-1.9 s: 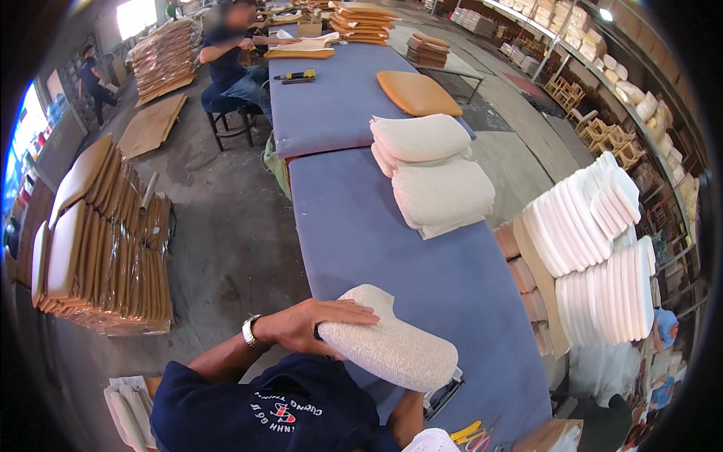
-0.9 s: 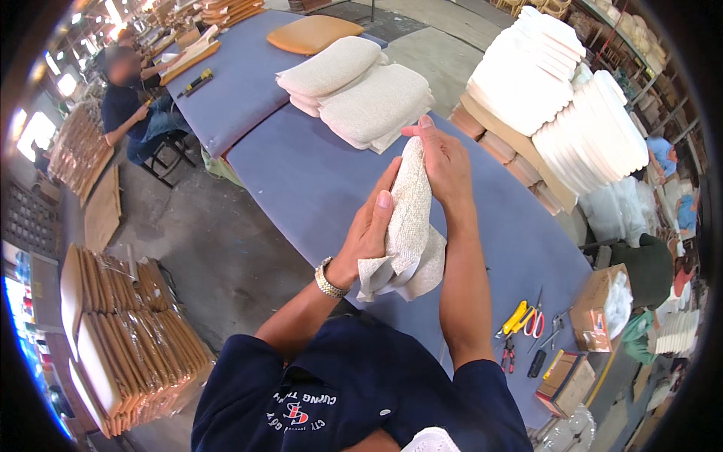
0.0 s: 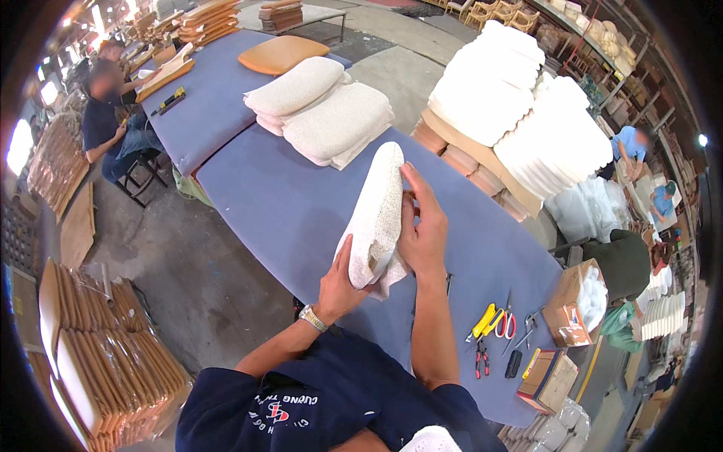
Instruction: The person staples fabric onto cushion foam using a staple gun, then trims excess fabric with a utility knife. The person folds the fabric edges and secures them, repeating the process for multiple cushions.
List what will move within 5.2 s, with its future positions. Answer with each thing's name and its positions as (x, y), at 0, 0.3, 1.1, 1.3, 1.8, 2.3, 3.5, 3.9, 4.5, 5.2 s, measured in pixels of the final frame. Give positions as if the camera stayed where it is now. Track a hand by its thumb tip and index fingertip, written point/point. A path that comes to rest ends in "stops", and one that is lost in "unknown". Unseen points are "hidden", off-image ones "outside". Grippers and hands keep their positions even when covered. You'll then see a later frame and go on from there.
beige fabric-covered cushion: (377, 217) (376, 240) (376, 300) (380, 298) (377, 281) (376, 261) (383, 256) (381, 257) (382, 252) (382, 271)
silver pneumatic staple gun: (431, 275) (431, 275) (431, 275) (431, 275) (431, 275) (431, 275) (439, 296) (451, 254) (444, 252) (450, 258)
left hand: (373, 285)/(347, 234) (360, 276)/(357, 228) (417, 239)/(416, 222) (419, 240)/(422, 231) (431, 219)/(421, 241) (417, 210)/(417, 229) (416, 233)/(428, 215) (413, 238)/(429, 216) (413, 227)/(429, 220) (441, 222)/(425, 242)
right hand: (402, 204)/(403, 171) (408, 202)/(407, 171) (434, 221)/(431, 225) (440, 224)/(435, 228) (434, 223)/(428, 226) (424, 225)/(415, 230) (433, 301)/(454, 286) (438, 253)/(445, 224) (437, 251)/(429, 215) (437, 250)/(430, 218)

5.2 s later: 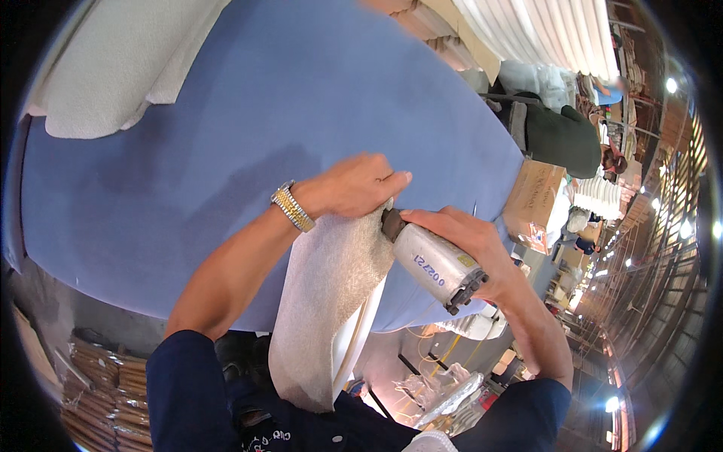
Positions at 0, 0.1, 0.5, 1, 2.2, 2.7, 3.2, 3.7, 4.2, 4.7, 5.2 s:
beige fabric-covered cushion: (330, 303) (329, 302) (336, 305) (332, 304) (480, 411) (412, 391) (287, 383) (263, 357) (295, 297) (328, 284) outside
silver pneumatic staple gun: (435, 261) (430, 261) (432, 258) (422, 247) (368, 237) (387, 243) stops
left hand: (409, 177)/(378, 204) (407, 175)/(375, 202) (410, 175)/(379, 199) (399, 164)/(369, 191) (407, 449)/outside (373, 417)/(367, 437) (290, 431)/(255, 435) (260, 418)/(216, 408) (244, 344)/(222, 325) (321, 297)/(294, 259) outside
right hand: (425, 281)/(406, 213) (420, 279)/(404, 213) (420, 279)/(407, 209) (412, 272)/(403, 201) (351, 264)/(361, 246) (545, 303)/(496, 263) (324, 282)/(291, 274) (336, 167)/(305, 194) (370, 211)/(352, 204) (372, 233)/(362, 216) (382, 451)/(407, 418)

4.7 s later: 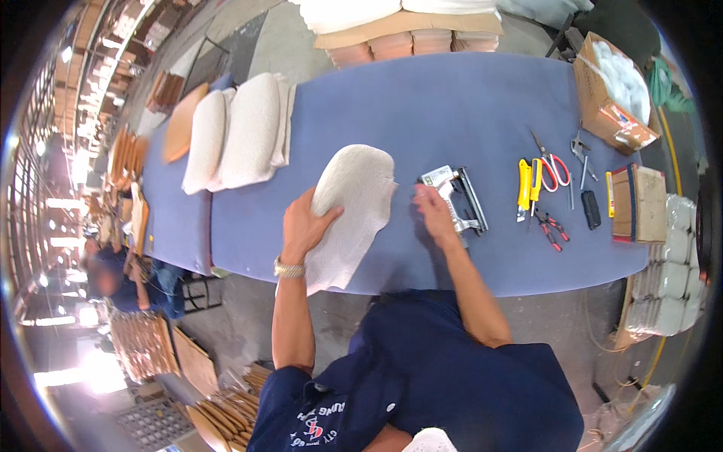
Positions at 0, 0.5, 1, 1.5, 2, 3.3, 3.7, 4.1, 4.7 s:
beige fabric-covered cushion: (352, 209) (270, 237) (258, 267) (249, 262) (250, 242) (263, 202) (280, 229) (393, 287) (395, 288)
left hand: (341, 212)/(323, 193) (269, 252)/(227, 214) (246, 283)/(219, 250) (228, 270)/(215, 245) (220, 215)/(217, 210) (338, 218)/(278, 211) (313, 254)/(271, 222) (391, 308)/(375, 264) (432, 276)/(436, 219)
right hand: (417, 189)/(415, 183) (296, 261)/(285, 203) (287, 281)/(270, 243) (277, 266)/(257, 241) (271, 257)/(285, 253) (260, 183)/(285, 191) (255, 170)/(280, 181) (435, 214)/(440, 232) (441, 252)/(441, 249)

